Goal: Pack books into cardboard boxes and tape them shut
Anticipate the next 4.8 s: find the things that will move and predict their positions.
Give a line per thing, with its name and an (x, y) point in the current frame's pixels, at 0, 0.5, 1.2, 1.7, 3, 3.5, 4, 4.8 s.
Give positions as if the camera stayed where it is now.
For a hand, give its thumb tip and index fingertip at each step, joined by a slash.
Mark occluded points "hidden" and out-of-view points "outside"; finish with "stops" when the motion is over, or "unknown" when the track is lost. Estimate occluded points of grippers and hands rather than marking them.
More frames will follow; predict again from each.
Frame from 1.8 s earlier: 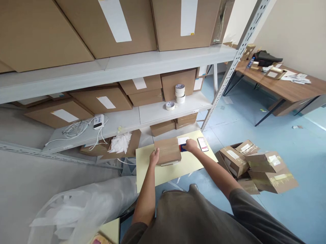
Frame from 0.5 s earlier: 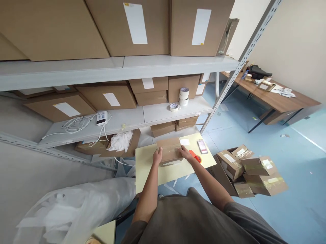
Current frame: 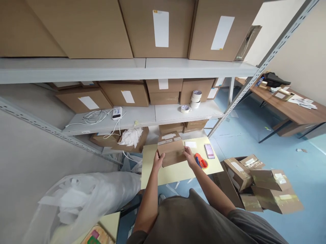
strip of white labels: (191, 144) (191, 144) (191, 144) (189, 144) (194, 143) (199, 142) (196, 143) (196, 143)
white adhesive label: hidden hidden hidden hidden (201, 140) (200, 139) (179, 146) (170, 144)
left hand: (164, 152)/(161, 146) (167, 163)/(165, 160) (183, 142)/(182, 140) (187, 144)/(184, 142) (197, 138)/(193, 139) (199, 138)/(197, 137) unknown
right hand: (182, 150)/(181, 146) (180, 169)/(178, 161) (193, 148)/(193, 142) (192, 150)/(190, 145) (206, 138)/(208, 142) (206, 138)/(207, 139) (179, 142)/(178, 139) (178, 149)/(177, 152)

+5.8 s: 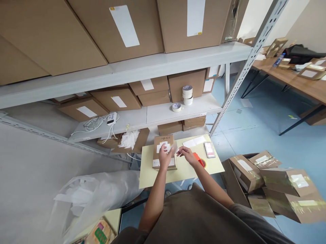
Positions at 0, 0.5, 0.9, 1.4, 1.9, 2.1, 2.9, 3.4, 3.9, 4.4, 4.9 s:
white adhesive label: (173, 149) (177, 152) (178, 153) (179, 152) (177, 152) (178, 147) (166, 149) (127, 150) (109, 161) (137, 148) (160, 154)
white label backing paper: hidden hidden hidden hidden hidden (181, 143) (174, 146) (146, 147) hidden hidden hidden
left hand: (174, 148)/(168, 145) (178, 151)/(178, 150) (179, 152)/(180, 150) (180, 152)/(180, 150) (175, 150)/(176, 150) (176, 150)/(177, 149) (163, 148)/(164, 151) (123, 153)/(128, 156) (107, 162)/(112, 164) (139, 156)/(140, 155) (158, 158)/(156, 159)
right hand: (179, 149)/(179, 152) (178, 151)/(178, 154) (179, 150)/(179, 154) (179, 151)/(180, 154) (178, 151)/(179, 154) (179, 151)/(179, 153) (175, 147)/(179, 150) (146, 147)/(151, 145) unknown

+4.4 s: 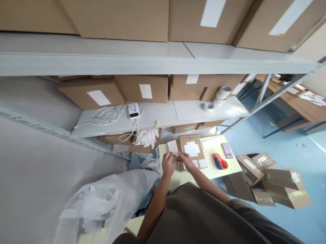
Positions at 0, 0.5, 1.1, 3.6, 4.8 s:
small cardboard box with white labels: (192, 152) (192, 152) (192, 152) (227, 153) (283, 216)
white adhesive label: (173, 148) (187, 155) (186, 158) (220, 156) (270, 210)
left hand: (176, 156)/(176, 156) (194, 158)/(190, 159) (196, 162)/(197, 162) (227, 164)/(222, 150) (312, 223)/(309, 210)
right hand: (178, 153)/(177, 156) (200, 158)/(198, 160) (203, 161)/(203, 156) (244, 177)/(245, 170) unknown

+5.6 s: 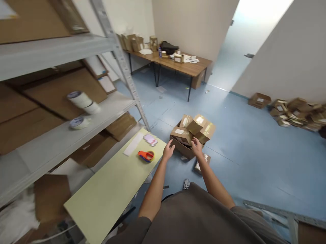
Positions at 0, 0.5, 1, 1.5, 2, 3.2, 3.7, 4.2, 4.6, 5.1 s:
orange and blue tape dispenser: (146, 156) (146, 156) (146, 156) (148, 157) (142, 158) (60, 189) (64, 168) (51, 150) (54, 148) (61, 144)
left hand: (174, 145)/(172, 140) (115, 166)/(111, 161) (125, 173)/(122, 169) (141, 179)/(139, 176) (133, 178)/(133, 175) (9, 205)/(23, 199) outside/(13, 182) (14, 198)/outside (18, 215)/outside (14, 227)/outside
right hand: (191, 141)/(192, 137) (132, 152)/(133, 146) (140, 156)/(140, 150) (146, 165)/(147, 161) (139, 157)/(141, 156) (72, 192)/(64, 184) (79, 168)/(74, 164) (70, 152)/(60, 150) (69, 146)/(62, 145) (75, 142)/(68, 140)

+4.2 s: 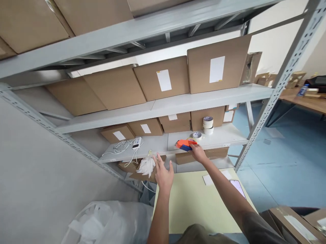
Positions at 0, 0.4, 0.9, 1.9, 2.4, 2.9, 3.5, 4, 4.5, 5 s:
left hand: (171, 162)/(158, 153) (167, 172)/(159, 161) (164, 176)/(156, 166) (134, 238)/(127, 228) outside outside outside outside outside outside
right hand: (190, 151)/(187, 146) (188, 145)/(185, 141) (191, 144)/(188, 140) (154, 187)/(150, 179) outside outside outside outside unknown

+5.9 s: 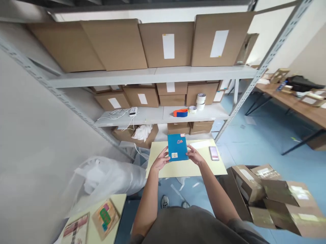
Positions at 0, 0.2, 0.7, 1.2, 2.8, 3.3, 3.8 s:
blue book: (177, 147) (179, 145) (169, 139) (168, 137) (179, 156) (166, 151) hidden
left hand: (170, 157)/(168, 147) (174, 150)/(172, 143) (164, 143)/(164, 134) (166, 143)/(165, 136) (177, 158)/(176, 156) (165, 154)/(164, 151) unknown
right hand: (185, 154)/(184, 147) (184, 152)/(185, 144) (172, 145)/(176, 139) (167, 146)/(171, 140) (184, 156)/(185, 156) (169, 152)/(170, 153) (158, 148)/(160, 148)

